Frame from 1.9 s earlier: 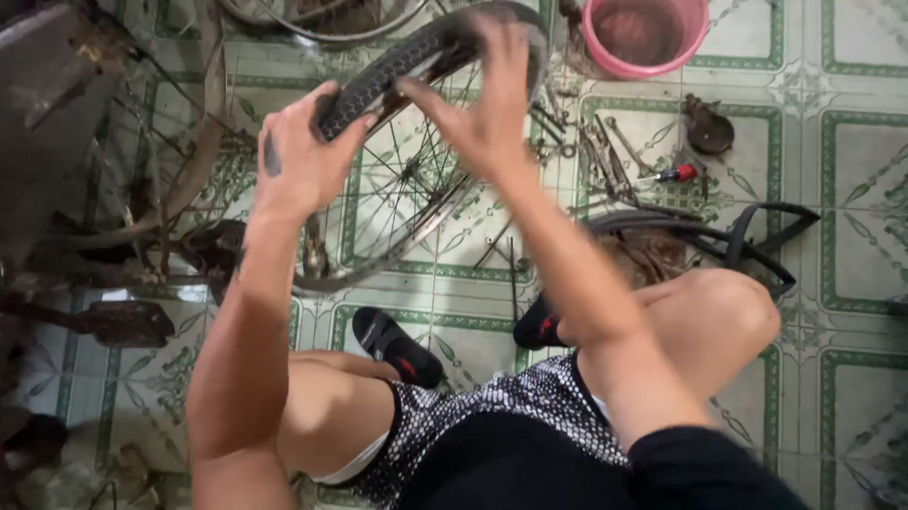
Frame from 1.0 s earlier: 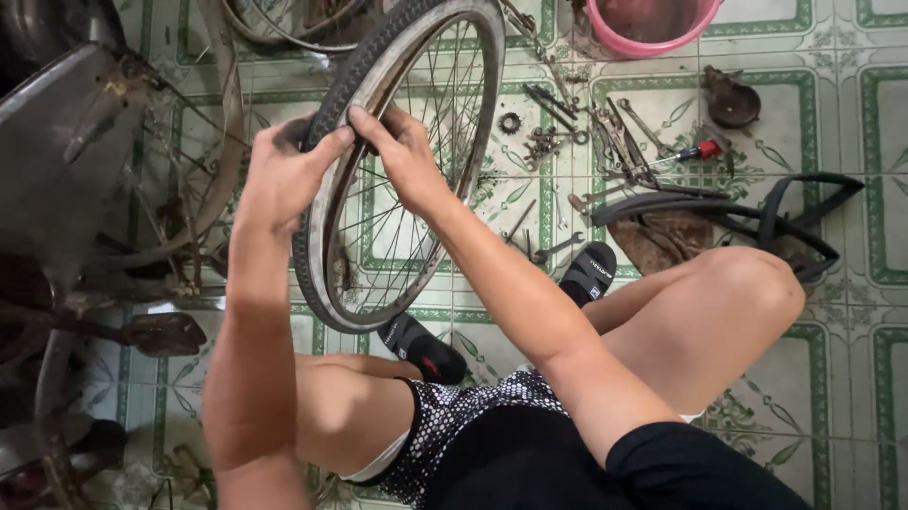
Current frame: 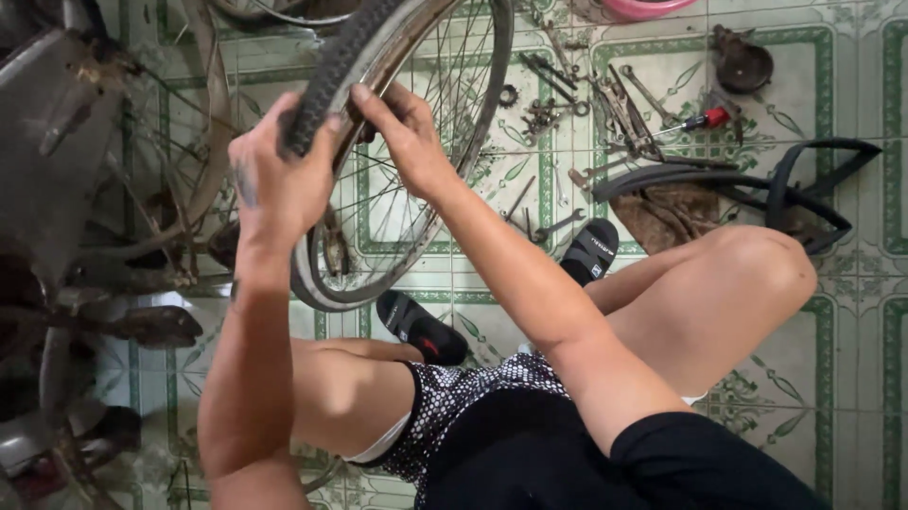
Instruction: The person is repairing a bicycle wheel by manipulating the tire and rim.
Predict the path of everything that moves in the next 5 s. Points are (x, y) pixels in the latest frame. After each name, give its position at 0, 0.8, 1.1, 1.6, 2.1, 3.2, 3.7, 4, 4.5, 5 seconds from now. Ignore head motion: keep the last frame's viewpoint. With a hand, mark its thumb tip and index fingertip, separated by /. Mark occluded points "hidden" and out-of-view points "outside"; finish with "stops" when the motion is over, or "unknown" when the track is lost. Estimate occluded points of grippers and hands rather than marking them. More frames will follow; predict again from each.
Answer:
spoked bicycle wheel with black tire: (400, 130) (398, 137) (403, 142) (396, 156) (362, 164) (375, 154) (384, 171) (386, 149) (396, 159) (386, 160)
long thin metal tire lever: (529, 231) (529, 231) (529, 231) (529, 231) (529, 231) (529, 231) (529, 231) (546, 232) (626, 108) (502, 83)
left hand: (334, 120)/(314, 104) (333, 130)/(334, 117) (346, 130)/(344, 111) (362, 145)/(357, 112) (335, 123)/(326, 90) (294, 155)/(282, 148) (306, 156)/(311, 157) (317, 165)/(288, 142) (384, 175)/(349, 145) (360, 164)/(345, 153)
right hand: (360, 100)/(348, 104) (363, 115)/(358, 120) (371, 118)/(364, 117) (380, 124)/(373, 118) (351, 98)/(338, 97) (306, 216)/(321, 152) (563, 222)/(571, 218) (546, 246)/(558, 243) (692, 61)/(675, 68) (568, 75)/(552, 54)

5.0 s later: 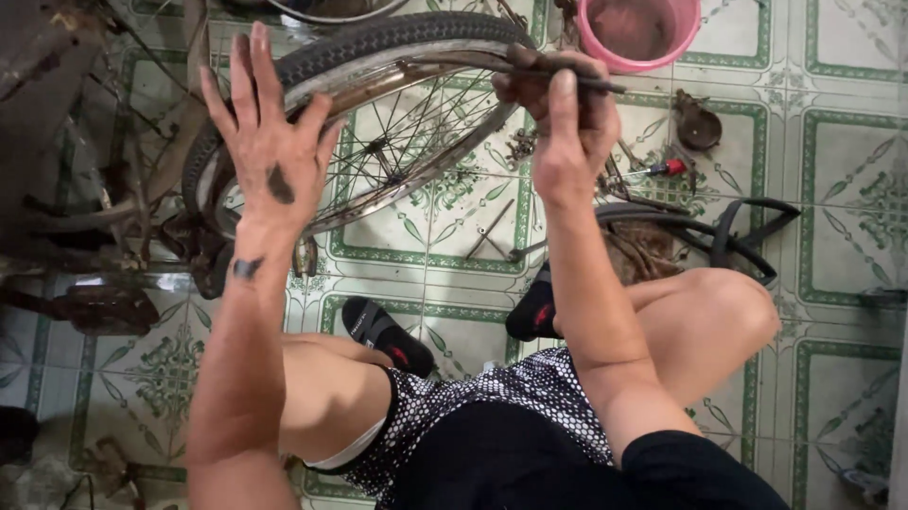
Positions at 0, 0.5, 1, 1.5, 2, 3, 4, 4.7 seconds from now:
spoked bicycle wheel with black tire: (362, 135) (367, 136) (366, 136) (368, 135) (370, 123) (353, 140) (351, 142) (324, 150)
long thin metal tire lever: (514, 71) (515, 83) (518, 106) (507, 117) (465, 7) (480, 82) hidden (467, 149)
left hand: (332, 135)/(319, 119) (330, 139)/(324, 126) (333, 143)/(324, 128) (335, 141)/(327, 131) (322, 136)/(313, 120) (349, 131)/(336, 104) (329, 143)/(315, 123) (342, 154)/(330, 120)
right hand: (567, 79)/(556, 57) (557, 95)/(548, 75) (572, 116)/(563, 105) (542, 141)/(531, 125) (488, 31)/(492, 19) (464, 70)/(448, 78) unknown

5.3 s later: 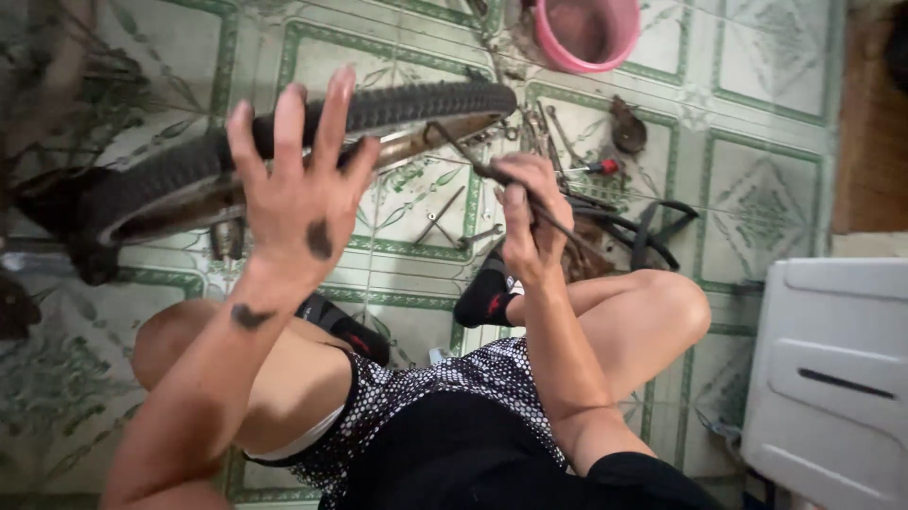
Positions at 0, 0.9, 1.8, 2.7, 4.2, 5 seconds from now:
spoked bicycle wheel with black tire: (301, 167) (354, 167) (341, 158) (300, 151) (316, 166) (336, 155)
long thin metal tire lever: (514, 187) (527, 137) (515, 156) (452, 146) (420, 197) (414, 208)
left hand: (353, 156)/(353, 136) (357, 198)/(348, 174) (365, 183)/(341, 85) (272, 167)/(225, 125) (220, 206)/(178, 157) (278, 161)/(239, 113)
right hand: (509, 186)/(499, 169) (565, 107)/(529, 124) (516, 142)/(496, 137) (449, 141)/(432, 133) (413, 198)/(406, 175) (408, 211)/(404, 185)

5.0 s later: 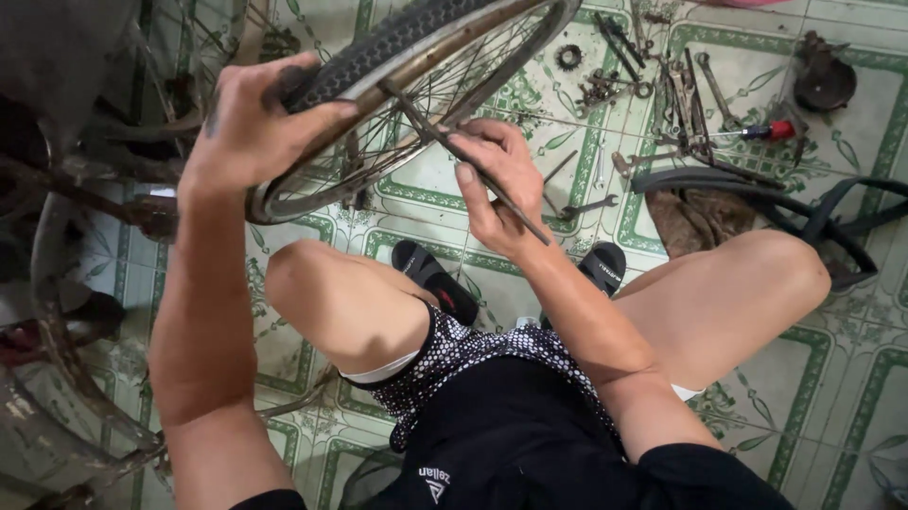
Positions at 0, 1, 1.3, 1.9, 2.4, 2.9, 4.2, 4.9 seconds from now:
spoked bicycle wheel with black tire: (404, 102) (414, 91) (404, 94) (405, 97) (405, 101) (415, 104) (388, 89) (430, 111)
long thin metal tire lever: (465, 160) (484, 129) (441, 159) (468, 146) (472, 147) (500, 123) (729, 66) (721, 96)
left hand: (347, 107)/(317, 61) (342, 101)/(319, 79) (331, 97)/(311, 66) (334, 86)/(315, 59) (342, 90)/(324, 54) (355, 100)/(325, 46) (363, 70)/(323, 35) (406, 93)/(372, 32)
right hand: (460, 163)/(455, 135) (457, 129)/(450, 111) (440, 166)/(436, 137) (459, 150)/(452, 122) (464, 146)/(457, 120) (473, 119)/(473, 96) (707, 48)/(697, 36) (726, 85)/(720, 80)

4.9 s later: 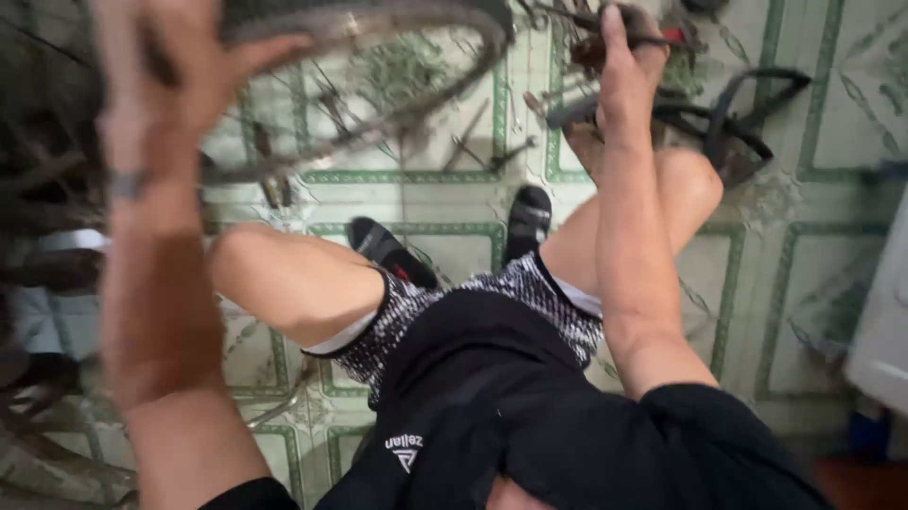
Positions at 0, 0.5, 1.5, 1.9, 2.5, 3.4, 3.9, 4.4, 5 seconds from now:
spoked bicycle wheel with black tire: (319, 78) (288, 101) (311, 117) (286, 115) (286, 120) (299, 123) (298, 123) (293, 125) (285, 122)
long thin metal tire lever: (610, 25) (555, 27) (453, 98) (509, 10) (454, 81) (396, 159) (406, 119) (451, 17) (437, 91)
left hand: (287, 60)/outside (308, 56)/outside (316, 46)/outside (290, 53)/(268, 17) (334, 63)/(279, 19) (330, 55)/(281, 20) (334, 57)/(285, 28) (333, 57)/(285, 22) (322, 48)/(271, 12)
right hand: (613, 14)/(607, 10) (533, 48)/(540, 24) (443, 104)/(418, 81) (467, 28)/(473, 0) (442, 99)/(440, 77) (397, 171)/(369, 151) (383, 128)/(352, 102) (409, 42)/(398, 31) (412, 104)/(401, 86)

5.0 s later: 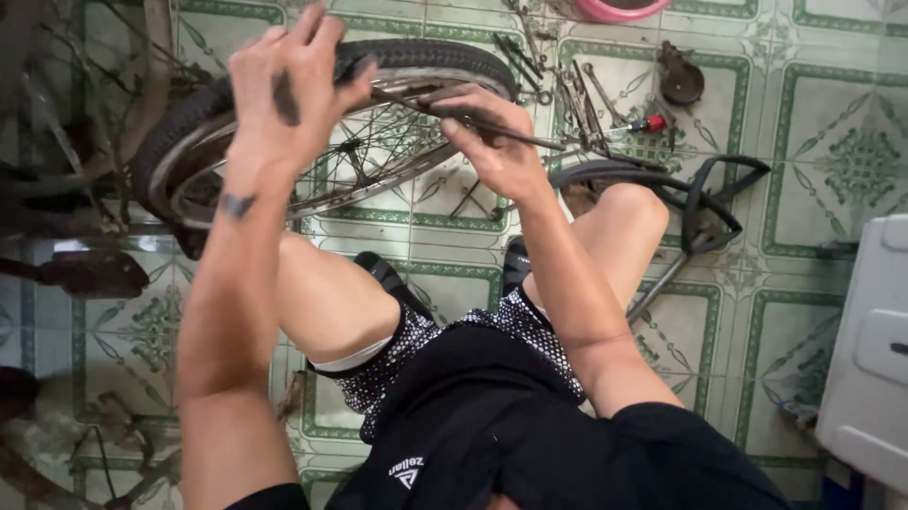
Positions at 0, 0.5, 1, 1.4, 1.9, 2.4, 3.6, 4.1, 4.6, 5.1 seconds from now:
spoked bicycle wheel with black tire: (329, 135) (327, 143) (345, 144) (327, 157) (304, 135) (319, 138) (330, 135) (325, 131) (327, 141) (330, 143)
long thin metal tire lever: (468, 120) (475, 127) (474, 154) (482, 107) (484, 101) (460, 141) (465, 85) (488, 100) (473, 142) (419, 153)
left hand: (371, 74)/(333, 39) (380, 72)/(346, 35) (392, 79)/(359, 37) (380, 72)/(345, 37) (372, 54)/(328, 27) (367, 49)/(334, 13) (363, 46)/(325, 19) (361, 94)/(323, 35) (339, 110)/(327, 33) (337, 111)/(330, 29)
right hand: (444, 129)/(436, 113) (451, 131)/(444, 115) (427, 147)/(422, 124) (470, 96)/(462, 80) (477, 109)/(471, 95) (435, 138)/(432, 121) (461, 92)/(454, 76) (478, 107)/(473, 96) (443, 140)/(441, 123) (419, 157)/(416, 139)

